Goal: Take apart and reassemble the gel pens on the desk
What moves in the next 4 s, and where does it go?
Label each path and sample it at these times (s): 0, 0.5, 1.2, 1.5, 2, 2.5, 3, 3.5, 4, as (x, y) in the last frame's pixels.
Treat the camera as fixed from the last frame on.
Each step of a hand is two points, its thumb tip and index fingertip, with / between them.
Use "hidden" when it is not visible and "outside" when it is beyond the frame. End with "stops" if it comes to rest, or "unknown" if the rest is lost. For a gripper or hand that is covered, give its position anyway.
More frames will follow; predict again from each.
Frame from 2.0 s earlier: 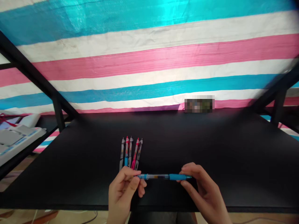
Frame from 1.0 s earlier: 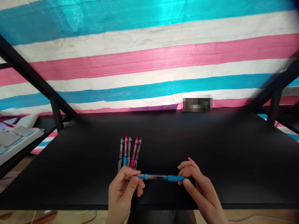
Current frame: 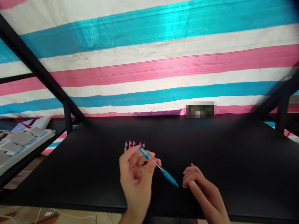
blue gel pen: (159, 167) (144, 147) (144, 156) (145, 155) (143, 158) (144, 162) (144, 162) (144, 162) (152, 164)
grey gel pen: (126, 148) (126, 148) (126, 148) (126, 148) (126, 148) (126, 148) (126, 148) (127, 161) (134, 166)
pink gel pen with blue grip: (130, 145) (130, 145) (130, 145) (130, 145) (130, 145) (130, 145) (130, 145) (131, 160) (138, 165)
grey gel pen: (134, 144) (134, 144) (134, 144) (134, 144) (134, 144) (134, 144) (134, 144) (135, 160) (141, 164)
pink gel pen: (140, 144) (140, 144) (140, 144) (140, 144) (140, 144) (140, 144) (140, 144) (137, 162) (143, 166)
grey gel pen: (144, 145) (144, 145) (144, 145) (144, 145) (144, 145) (144, 145) (144, 145) (140, 162) (147, 164)
left hand: (151, 158)/(138, 150) (147, 132)/(140, 124) (151, 143)/(144, 136) (150, 142)/(146, 134) (152, 148)/(150, 140) (148, 145)/(146, 137) (121, 148)/(135, 136) (122, 163)/(142, 144) (130, 169)/(148, 146)
right hand: (186, 181)/(186, 191) (173, 144)/(176, 153) (170, 141)/(169, 142) stops

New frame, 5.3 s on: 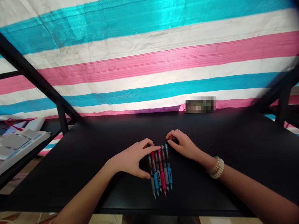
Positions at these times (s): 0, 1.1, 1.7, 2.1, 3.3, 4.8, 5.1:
blue gel pen: (169, 167) (179, 166) (179, 166) (179, 166) (175, 165) (177, 168) (177, 168)
grey gel pen: (165, 168) (172, 166) stops
left hand: (152, 181)/(162, 149) (158, 171)/(163, 144) (150, 144)/(153, 136) (152, 156)/(155, 145) (155, 153)/(153, 152) (136, 132)/(138, 127) (131, 129)/(128, 127)
right hand: (169, 141)/(168, 142) (169, 140)/(167, 140) (165, 136)/(166, 136) (166, 144)/(164, 142) (171, 147)/(172, 145) (171, 130)/(170, 125) (177, 123)/(177, 118)

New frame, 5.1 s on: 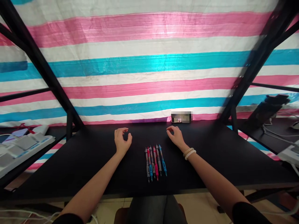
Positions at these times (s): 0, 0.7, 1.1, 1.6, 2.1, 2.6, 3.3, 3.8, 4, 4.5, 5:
grey gel pen: (147, 164) (145, 164) (142, 160) (153, 140) (148, 145) (149, 145) (149, 142) (150, 142) (149, 145) stops
left hand: (130, 132)/(129, 130) (144, 168)/(148, 171) (139, 154)/(143, 158) (149, 138)/(152, 138) (138, 139)/(140, 144) (139, 140)/(143, 143) (137, 140)/(138, 138) (135, 138)/(136, 137) (136, 140)/(137, 139) stops
right hand: (165, 130)/(166, 126) (164, 130)/(164, 127) (163, 131)/(163, 129) (157, 138)/(163, 149) (156, 141)/(159, 151) (157, 141)/(156, 148) (163, 134)/(165, 146) (161, 138)/(160, 139) (164, 135)/(167, 150) stops

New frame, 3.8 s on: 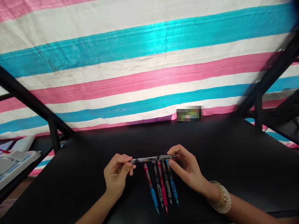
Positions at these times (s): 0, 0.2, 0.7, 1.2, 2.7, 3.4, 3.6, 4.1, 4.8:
grey gel pen: (153, 159) (152, 163) (152, 162) (152, 163) (156, 169) (152, 157) stops
right hand: (169, 158)/(167, 157) (172, 152)/(178, 172) (168, 154)/(175, 170) (170, 151)/(175, 170) (180, 155)/(182, 154) (171, 155)/(169, 155) (169, 156)/(166, 157) (168, 155)/(164, 152) (167, 154)/(167, 157)

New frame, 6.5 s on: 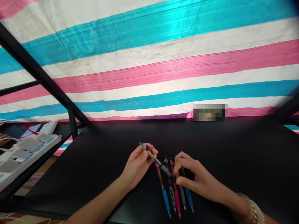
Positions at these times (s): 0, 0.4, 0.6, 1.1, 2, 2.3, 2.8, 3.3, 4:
grey gel pen: (156, 160) (141, 160) (141, 163) (142, 167) (142, 169) (143, 166) (143, 170) (142, 167) (143, 162)
left hand: (149, 150)/(152, 148) (138, 139)/(140, 151) (135, 139)/(133, 157) (137, 145)/(138, 155) (139, 146)/(137, 158) (141, 147)/(143, 155) (140, 144)/(141, 157) (138, 141)/(145, 154) (143, 144)/(145, 149)
right hand: (173, 179)/(179, 180) (179, 160)/(182, 172) (180, 159)/(183, 172) (178, 161)/(183, 173) (178, 162)/(182, 172) stops

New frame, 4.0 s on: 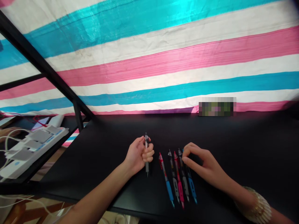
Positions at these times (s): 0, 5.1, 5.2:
grey gel pen: (147, 154) (140, 167) (140, 167)
left hand: (147, 137)/(149, 142) outside (167, 191)/(181, 194)

